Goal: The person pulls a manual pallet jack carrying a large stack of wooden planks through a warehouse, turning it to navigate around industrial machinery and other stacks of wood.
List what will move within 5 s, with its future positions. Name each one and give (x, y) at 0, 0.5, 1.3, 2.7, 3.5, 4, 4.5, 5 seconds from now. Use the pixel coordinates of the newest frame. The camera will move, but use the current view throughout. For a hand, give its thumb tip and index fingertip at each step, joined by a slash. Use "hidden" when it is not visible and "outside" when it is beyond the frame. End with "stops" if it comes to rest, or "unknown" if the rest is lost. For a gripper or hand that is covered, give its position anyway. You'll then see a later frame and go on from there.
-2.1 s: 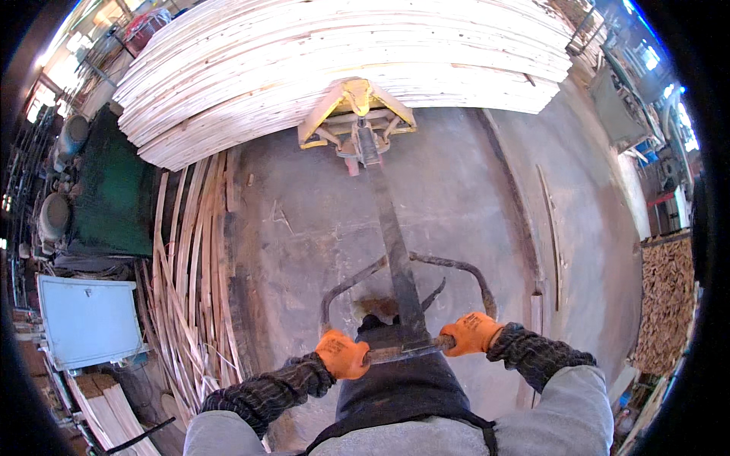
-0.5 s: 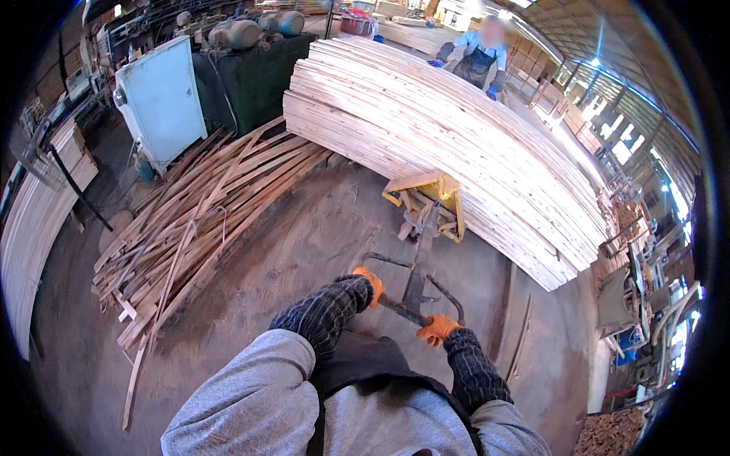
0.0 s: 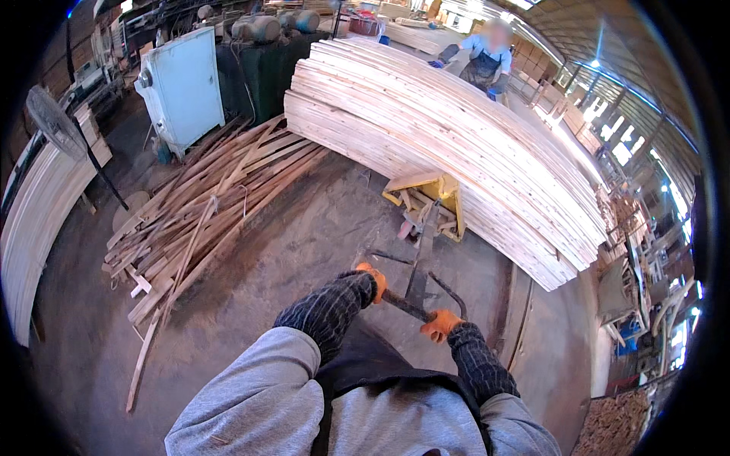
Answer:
yellow manual pallet jack: (427, 219) (409, 253) (368, 337) outside (343, 396) (324, 428) (351, 378) (355, 391)
large stack of pale wooden planks: (447, 142) (433, 164) (385, 232) (314, 446) (365, 327) (343, 367) (363, 300) (393, 322)
left hand: (373, 301)/(372, 292) (343, 343)/(345, 333) (311, 409)/(312, 398) outside outside outside outside outside
right hand: (424, 332)/(432, 329) (396, 376)/(403, 374) (369, 444)/(380, 442) outside outside outside outside outside

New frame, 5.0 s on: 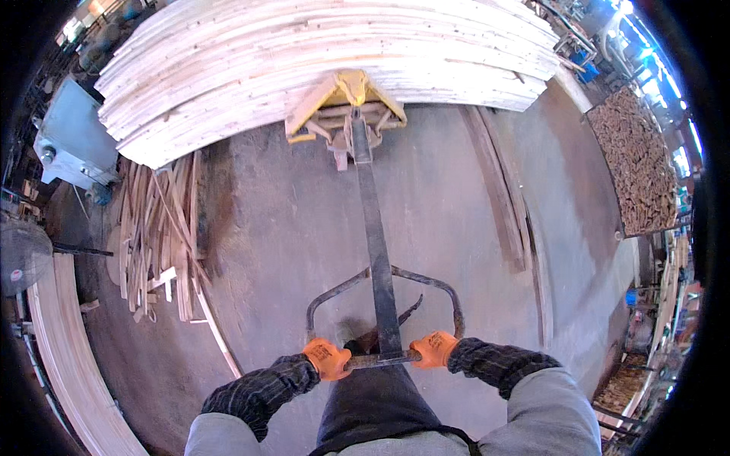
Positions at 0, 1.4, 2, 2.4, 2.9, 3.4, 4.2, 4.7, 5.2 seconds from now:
yellow manual pallet jack: (359, 137) (366, 129) (360, 130) (358, 139) (356, 127) (358, 136) (359, 140) (369, 137) (385, 179)
large stack of pale wooden planks: (331, 51) (354, 22) (338, 22) (325, 50) (318, 21) (324, 38) (340, 55) (363, 23) (377, 39)
left hand: (348, 373)/(339, 362) (349, 373)/(340, 366) (352, 367)/(345, 361) (350, 374)/(344, 369) (351, 369)/(345, 357) (353, 373)/(349, 365) (349, 376)/(345, 369) (350, 362)/(340, 354) (350, 334)/(341, 322)
right hand: (413, 366)/(416, 353) (425, 367)/(428, 358) (423, 361)/(427, 351) (414, 374)/(419, 361) (431, 360)/(438, 349) (419, 369)/(422, 354) (411, 369)/(413, 358) (420, 356)/(423, 347) (429, 328)/(432, 313)

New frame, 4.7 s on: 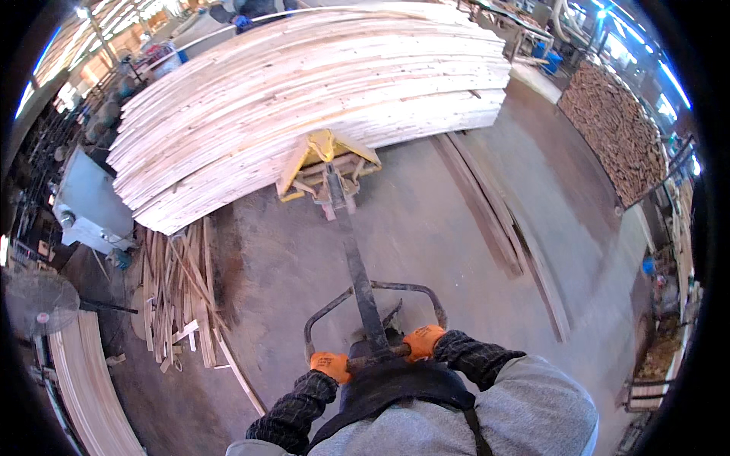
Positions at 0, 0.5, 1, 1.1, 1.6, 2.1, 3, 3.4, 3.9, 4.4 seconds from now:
yellow manual pallet jack: (334, 186) (343, 218) (347, 232) (345, 232) (332, 251) (325, 286) (358, 387) (373, 425) outside outside
large stack of pale wooden planks: (310, 93) (310, 116) (307, 131) (302, 133) (266, 159) (238, 212) (265, 352) (285, 414) outside outside
left hand: (348, 372)/(340, 367) (342, 346)/(336, 339) (343, 338)/(337, 330) (343, 340)/(338, 330) (344, 345)/(340, 337) (346, 359)/(339, 349) (374, 427)/(367, 416) (386, 452)/(381, 444) outside outside
right hand: (408, 360)/(412, 352) (409, 334)/(412, 322) (417, 326)/(420, 319) (417, 326)/(420, 320) (414, 332)/(417, 322) (414, 353)/(419, 345) (439, 426)/(444, 419) (448, 450)/(454, 443) outside outside

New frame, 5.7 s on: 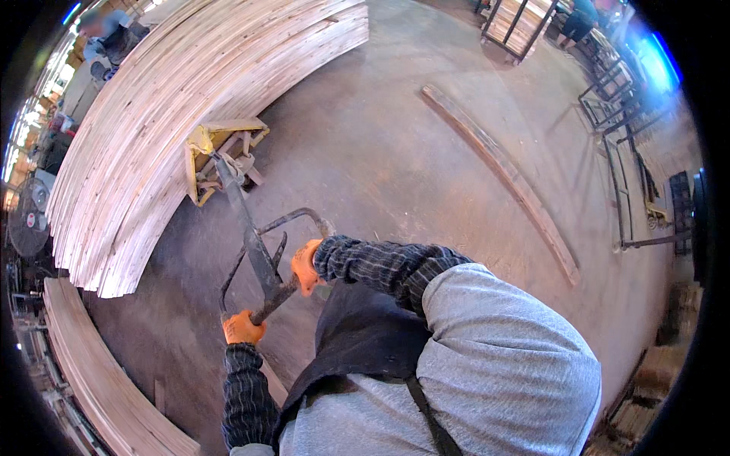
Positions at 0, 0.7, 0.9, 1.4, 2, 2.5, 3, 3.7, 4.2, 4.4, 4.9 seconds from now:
yellow manual pallet jack: (230, 177) (220, 182) (218, 202) (202, 217) (203, 223) (195, 222) (183, 207) (161, 182) (164, 167) (170, 157) (180, 149)
large stack of pale wooden planks: (182, 103) (178, 122) (175, 143) (146, 160) (143, 181) (129, 178) (111, 160) (99, 135) (107, 118) (124, 102) (140, 81)
left hand: (261, 322)/(250, 318) (263, 329)/(251, 326) (276, 330)/(266, 330) (267, 321)/(261, 322) (269, 315)/(264, 314) (276, 310)/(270, 308) (274, 308)/(268, 305) (258, 299)/(251, 299) (253, 306)/(245, 306) (254, 307)/(244, 308) (258, 308)/(251, 313)
right hand: (312, 290)/(318, 280) (304, 300)/(313, 289) (319, 299)/(331, 288) (312, 292)/(321, 278) (317, 280)/(322, 268) (323, 269)/(329, 252) (319, 254)/(328, 236) (302, 226)/(315, 207) (297, 224)/(313, 208) (298, 225)/(312, 211) (303, 234)/(315, 223)

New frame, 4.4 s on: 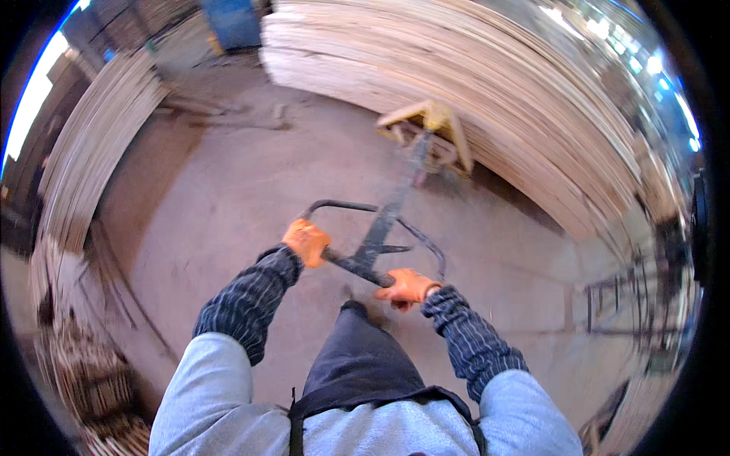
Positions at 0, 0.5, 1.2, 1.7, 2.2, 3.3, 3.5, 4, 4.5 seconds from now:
yellow manual pallet jack: (417, 157) (428, 157) (420, 170) (392, 179) (408, 191) (391, 189) (387, 196) (410, 243) (429, 301)
large stack of pale wooden planks: (462, 82) (486, 88) (478, 100) (428, 90) (466, 119) (456, 122) (448, 123) (495, 162) (527, 232)
left hand: (321, 257)/(318, 249) (321, 253)/(316, 246) (320, 249)/(316, 245) (326, 255)/(327, 248) (323, 252)/(323, 242) (339, 263)/(340, 256) (342, 267)/(341, 256) (354, 315)/(352, 305) (376, 366)/(373, 354)
right hand: (375, 296)/(388, 294) (372, 293)/(382, 293) (372, 294)/(383, 290) (380, 298)/(393, 293) (376, 300)/(387, 291) (406, 293)/(414, 288) (414, 296)/(422, 289) (429, 341)/(436, 331) (452, 380)/(457, 369)

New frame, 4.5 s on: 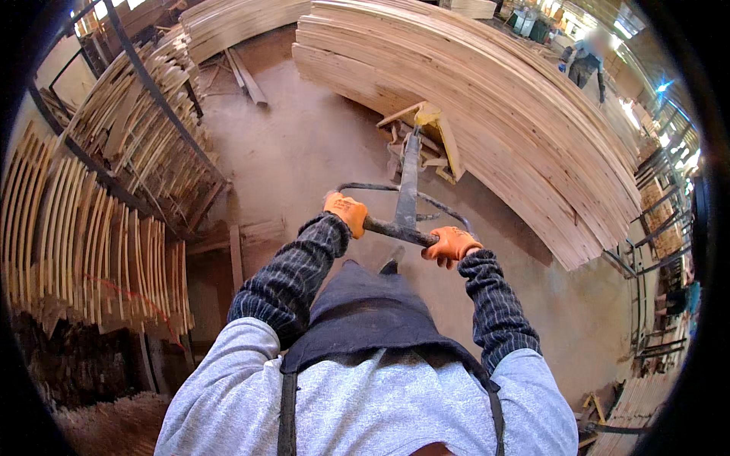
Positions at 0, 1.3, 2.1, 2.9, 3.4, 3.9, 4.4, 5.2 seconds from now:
yellow manual pallet jack: (412, 156) (470, 279) (508, 333) (511, 383) (490, 341) (506, 245) (450, 187) (426, 156)
large stack of pale wooden planks: (479, 100) (563, 213) (596, 262) (587, 330) (572, 271) (571, 151) (464, 114) (450, 73)
left hand: (355, 231)/(355, 224) (416, 381)/(412, 377) (467, 410)/(462, 405) (476, 418)/(485, 420) (467, 365)/(502, 368) (408, 41)/(382, 1) (405, 1)/outside (452, 7)/outside
right hand: (426, 255)/(433, 251) (483, 380)/(488, 372) (522, 392)/(523, 383) (552, 389)/(554, 374) (569, 310)/(580, 292) (589, 177)/(584, 186) (589, 147)/(580, 149) (576, 131)/(575, 146)

